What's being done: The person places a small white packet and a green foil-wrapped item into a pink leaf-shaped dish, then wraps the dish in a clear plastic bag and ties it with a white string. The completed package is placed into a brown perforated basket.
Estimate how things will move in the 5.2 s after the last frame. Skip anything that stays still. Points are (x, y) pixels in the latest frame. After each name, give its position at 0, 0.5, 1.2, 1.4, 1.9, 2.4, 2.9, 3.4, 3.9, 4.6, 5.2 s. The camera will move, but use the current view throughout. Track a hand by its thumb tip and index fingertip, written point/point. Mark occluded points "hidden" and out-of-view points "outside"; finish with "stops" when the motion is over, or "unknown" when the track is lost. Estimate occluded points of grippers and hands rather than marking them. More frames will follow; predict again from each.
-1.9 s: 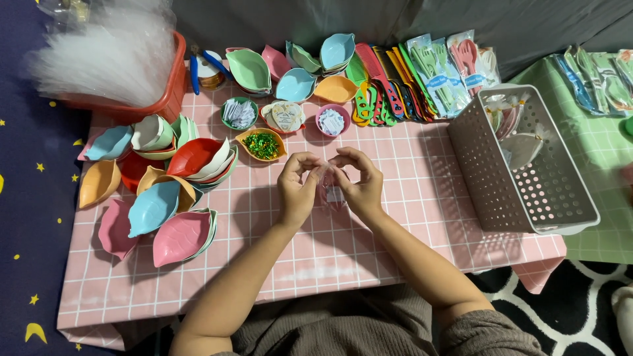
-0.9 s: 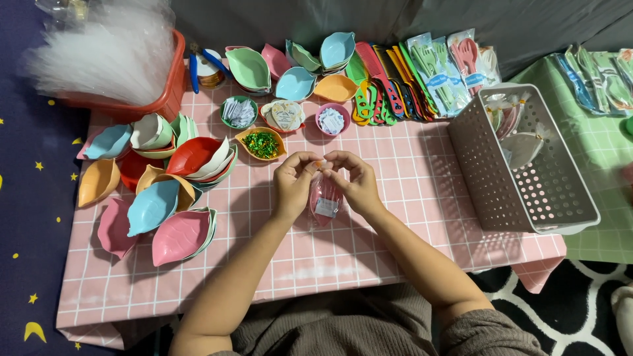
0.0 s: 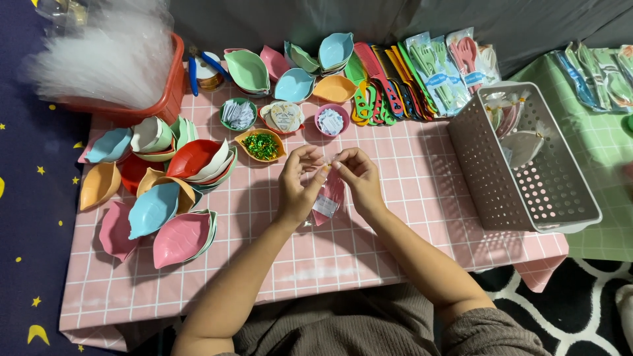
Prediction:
pink leaf dish wrapped in clear plastic: (327, 198) (324, 181) (342, 140) (344, 141) (332, 149) (320, 142) (335, 148) (336, 151) (342, 160) (546, 118) (518, 147)
left hand: (327, 169)/(316, 150) (314, 159)/(316, 150) (319, 163)/(322, 168) (312, 158)/(318, 158) (318, 159)/(313, 137) (306, 154)/(297, 135) (337, 177)/(325, 150) (311, 154)/(314, 152) (328, 166)/(322, 168) (339, 174)/(338, 177) (336, 170)/(332, 172)
right hand: (334, 162)/(339, 159) (334, 155)/(330, 148) (349, 145)/(348, 138) (351, 143)/(351, 134) (343, 145)/(339, 134) (347, 151)/(350, 143) (334, 160)/(334, 141) (352, 148)/(343, 142) (360, 135)/(350, 136) (586, 117)/(587, 105) (523, 141)/(524, 135)

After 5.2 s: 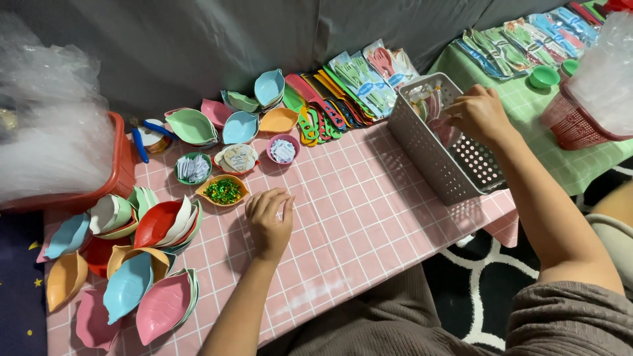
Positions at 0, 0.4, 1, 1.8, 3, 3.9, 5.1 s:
empty clear plastic bag: hidden hidden hidden hidden (72, 170) (303, 235) (317, 255)
left hand: (293, 195)/(290, 198) (291, 196)/(288, 197) (285, 208)/(275, 191) (31, 202)/(12, 190) outside (291, 215)/(281, 199) (301, 226)/(293, 232)
right hand: (447, 122)/(446, 117) (449, 121)/(444, 100) (319, 202)/(309, 168) (303, 201)/(298, 172) (305, 201)/(300, 174) (302, 207)/(294, 192) (303, 222)/(307, 224)

